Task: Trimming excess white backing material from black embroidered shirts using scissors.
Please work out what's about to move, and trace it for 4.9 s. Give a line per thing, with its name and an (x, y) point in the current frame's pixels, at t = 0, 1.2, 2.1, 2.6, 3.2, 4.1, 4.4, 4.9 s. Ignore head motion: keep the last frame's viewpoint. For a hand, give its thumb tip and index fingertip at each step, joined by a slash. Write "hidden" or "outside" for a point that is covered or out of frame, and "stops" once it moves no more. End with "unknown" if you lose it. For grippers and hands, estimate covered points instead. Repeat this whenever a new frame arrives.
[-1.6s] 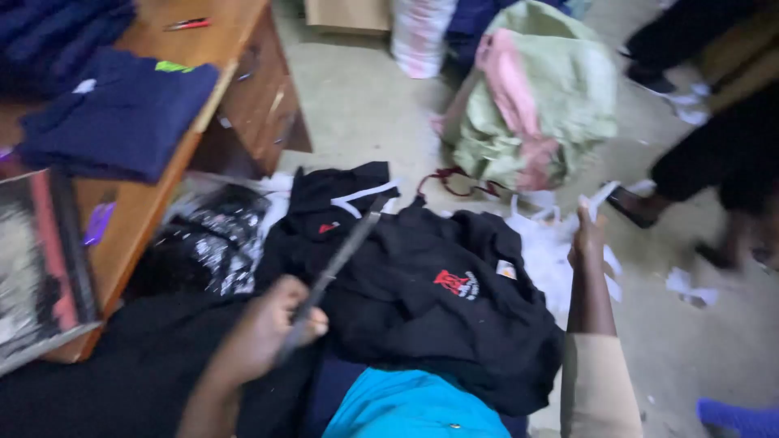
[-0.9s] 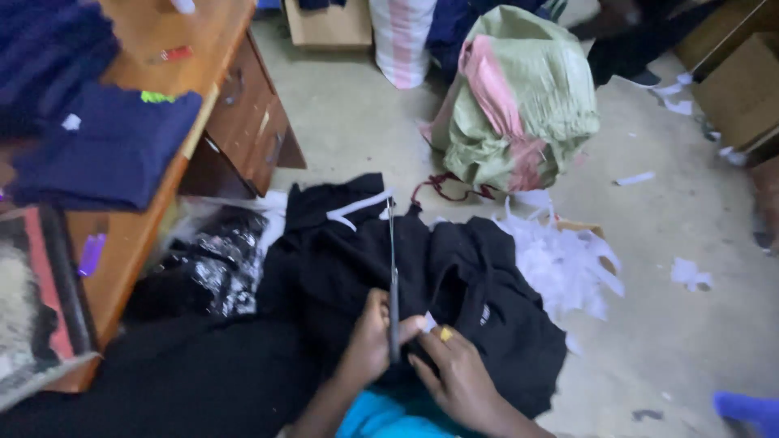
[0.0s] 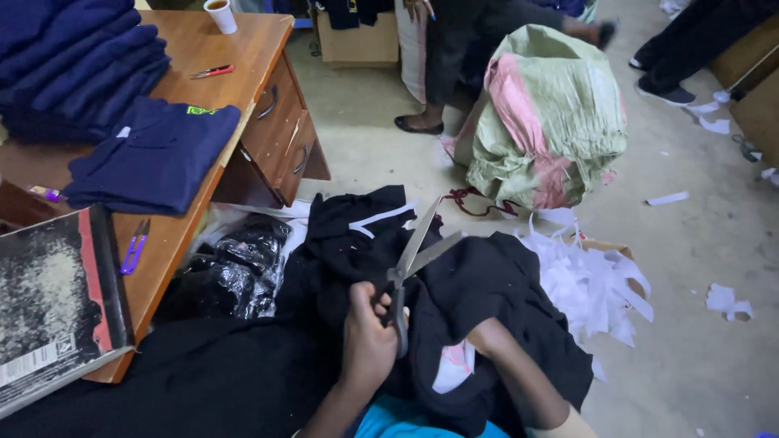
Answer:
large black-handled scissors: (400, 275) (427, 287) (394, 260) (419, 269) (439, 284) (462, 303) (449, 364) (439, 352)
black embroidered shirt: (456, 304) (440, 287) (432, 300) (434, 295) (413, 282) (448, 262) (429, 266) (404, 275)
white backing sheet: (454, 366) (488, 312) (495, 305) (477, 304) (470, 274) (613, 261) (533, 259) (492, 270)
left hand: (403, 316)/(377, 295) (437, 326)/(421, 311) (427, 305)/(413, 285) (420, 305)/(406, 289) (459, 310)/(432, 282) (462, 346)/(450, 326) (426, 408)/(425, 391) (430, 400)/(423, 374)
right hand: (440, 323)/(433, 329) (529, 295)/(521, 293) (529, 301)/(533, 297) (509, 332)/(500, 311) (494, 286)/(502, 294) (630, 295)/(628, 266) (553, 287)/(532, 275) (497, 303)/(479, 286)

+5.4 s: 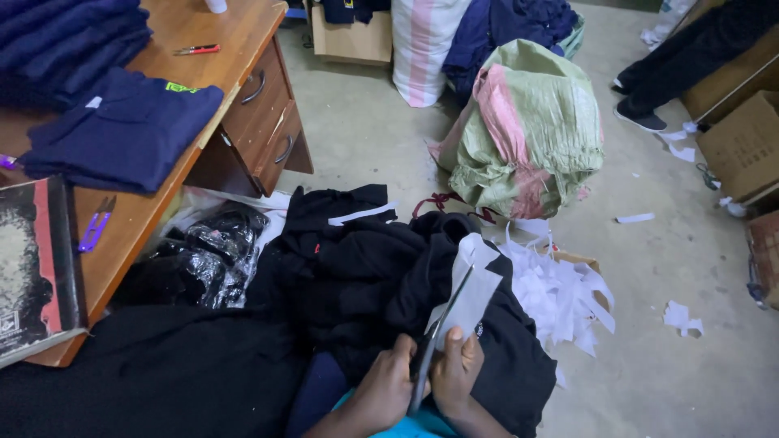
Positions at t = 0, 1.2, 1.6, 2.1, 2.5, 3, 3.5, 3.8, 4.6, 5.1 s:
large black-handled scissors: (432, 338) (406, 365) (416, 365) (393, 347) (392, 352) (420, 368) (412, 365) (415, 354) (419, 309) (413, 283)
black embroidered shirt: (389, 277) (401, 285) (401, 288) (405, 280) (411, 278) (414, 284) (407, 284) (406, 284) (389, 278) (389, 278)
white backing sheet: (469, 292) (473, 339) (471, 346) (478, 347) (510, 324) (505, 346) (471, 350) (462, 350) (525, 328) (528, 262)
left hand: (423, 382)/(413, 363) (376, 410)/(373, 382) (392, 404)/(378, 392) (353, 379)/(354, 350) (348, 380)/(351, 353) (392, 397)/(382, 391) (383, 401)/(373, 393) (382, 389)/(376, 369) (430, 350)/(402, 326) (411, 321)/(394, 307)
right hand: (458, 333)/(441, 325) (472, 347)/(467, 332) (467, 357)/(464, 342) (494, 325)/(466, 315) (501, 326)/(494, 334) (496, 361)/(491, 352) (450, 366)/(450, 367) (446, 367)/(448, 357) (531, 327)/(537, 296) (533, 265)/(542, 255)

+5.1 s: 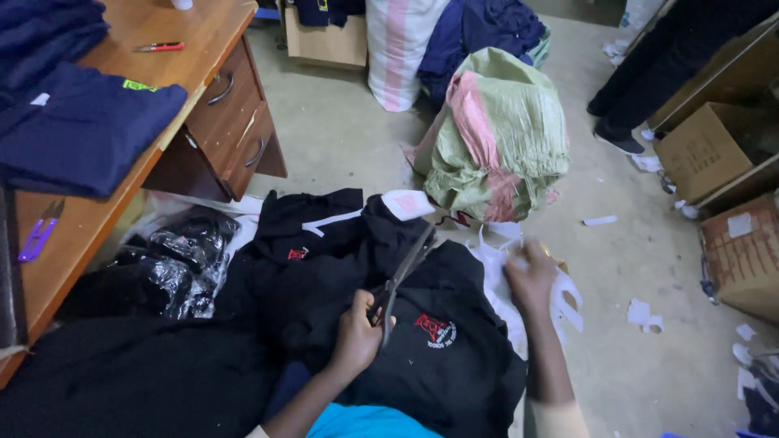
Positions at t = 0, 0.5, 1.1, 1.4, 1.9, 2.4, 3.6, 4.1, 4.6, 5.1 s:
large black-handled scissors: (392, 285) (322, 232) (358, 210) (371, 203) (399, 205) (322, 259) (301, 234) (358, 257) (331, 223) (341, 270)
black embroidered shirt: (389, 237) (389, 237) (359, 240) (377, 232) (417, 217) (429, 288) (378, 269) (395, 253) (381, 245) (374, 252)
small white backing scraps: hidden (377, 283) (357, 295) (389, 265) hidden hidden hidden hidden hidden hidden
left hand: (391, 322)/(373, 309) (335, 266)/(327, 260) (364, 222)/(347, 226) (372, 216)/(360, 215) (402, 221)/(407, 198) (341, 287)/(357, 275) (299, 267)/(291, 252) (363, 293)/(337, 277) (332, 251)/(318, 225) (335, 301)/(325, 295)
right hand: (509, 264)/(518, 254) (355, 270)/(361, 271) (356, 282)/(359, 288) (392, 255)/(391, 258) (552, 317)/(561, 331) (462, 291)/(465, 294) (382, 314)/(373, 301) (384, 298)/(380, 284) (377, 299)/(375, 288) (426, 256)/(410, 247)

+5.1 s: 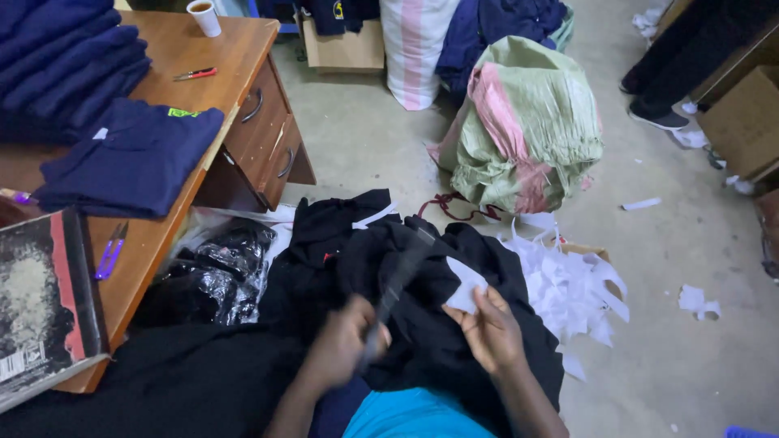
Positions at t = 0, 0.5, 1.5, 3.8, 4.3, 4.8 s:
large black-handled scissors: (388, 302) (401, 355) (399, 328) hidden (353, 269) (429, 292)
black embroidered shirt: (420, 280) (422, 277) (419, 282) (356, 216) stops
black embroidered shirt: (512, 435) (512, 435) (512, 435) (512, 435) (460, 325) (489, 310)
left hand: (383, 335)/(373, 329) (391, 396)/(383, 382) (403, 369)/(399, 363) unknown
right hand: (479, 289)/(460, 279) (464, 287)/(448, 276) (413, 336)/(412, 332) (559, 277)/(563, 295) (523, 302)/(543, 308) (447, 363)/(446, 355)

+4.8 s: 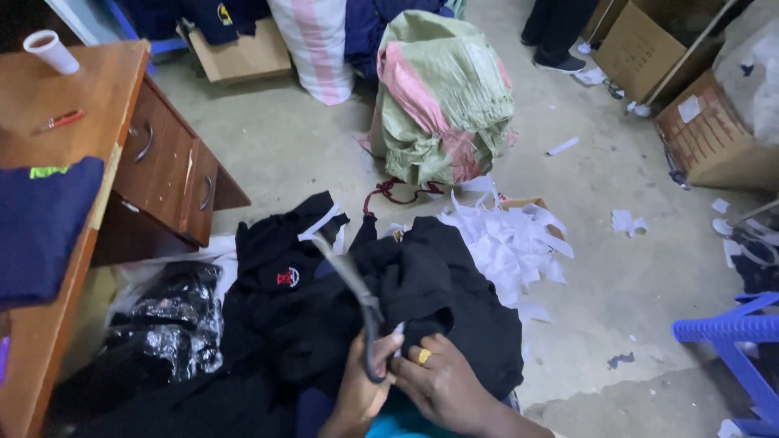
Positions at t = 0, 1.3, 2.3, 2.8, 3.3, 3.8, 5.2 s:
large black-handled scissors: (368, 302) (274, 290) (292, 308) (274, 322) (203, 354) (357, 375) (338, 352)
black embroidered shirt: (426, 304) (405, 309) (413, 288) (389, 290) (359, 280) (337, 284) (315, 293)
white backing sheet: (398, 331) (391, 304) (376, 338) (360, 359) (402, 182) (386, 220) (380, 283)
left hand: (392, 343)/(383, 344) (315, 308)/(289, 296) (320, 348)/(324, 323) (317, 357)/(314, 339) (268, 363)/(262, 350) (344, 426)/(336, 396) (324, 399)/(312, 384)
right hand: (393, 378)/(391, 370) (413, 304)/(419, 289) (414, 364)/(422, 299) (411, 356)/(419, 349) (439, 218)/(426, 219) (400, 262)/(383, 253) (383, 318)/(378, 319)

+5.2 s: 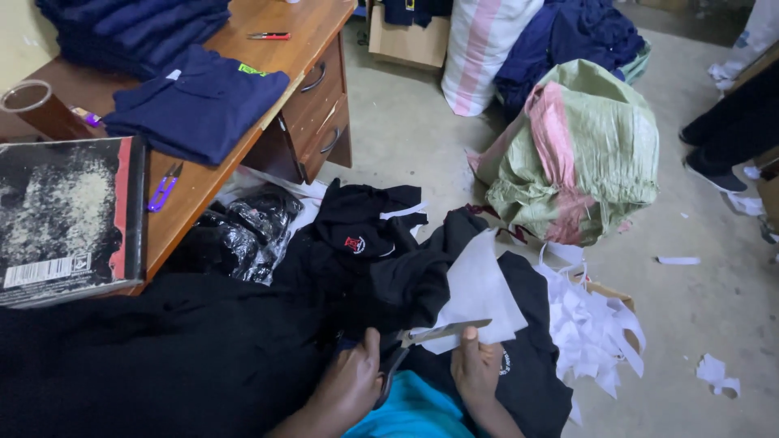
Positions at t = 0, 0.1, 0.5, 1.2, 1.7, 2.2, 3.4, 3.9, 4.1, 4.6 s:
large black-handled scissors: (405, 339) (406, 339) (407, 348) (385, 354) (405, 369) (411, 367) (405, 379) (415, 307) (419, 282) (415, 269)
black embroidered shirt: (414, 277) (414, 274) (408, 279) (436, 299) (434, 304) (443, 299) (454, 299) (466, 296) stops
white backing sheet: (477, 298) (479, 299) (467, 317) (463, 354) (482, 360) (473, 370) (454, 388) (450, 373) (446, 371) (581, 313)
left hand: (377, 374)/(372, 354) (381, 376)/(374, 348) (392, 383)/(383, 365) (347, 365)/(352, 351) (369, 407)/(373, 379) (370, 397)/(374, 375) (361, 403)/(366, 369) (407, 343)/(386, 314) (417, 308)/(401, 286) (408, 325)/(411, 298)
right hand: (469, 330)/(460, 329) (466, 333)/(464, 320) (443, 355)/(454, 328) (494, 337)/(465, 328) (489, 370)/(491, 348) (474, 374)/(480, 343) (454, 390)/(459, 391) (449, 356)/(449, 351) (447, 352)/(445, 349) (554, 290)/(583, 281)

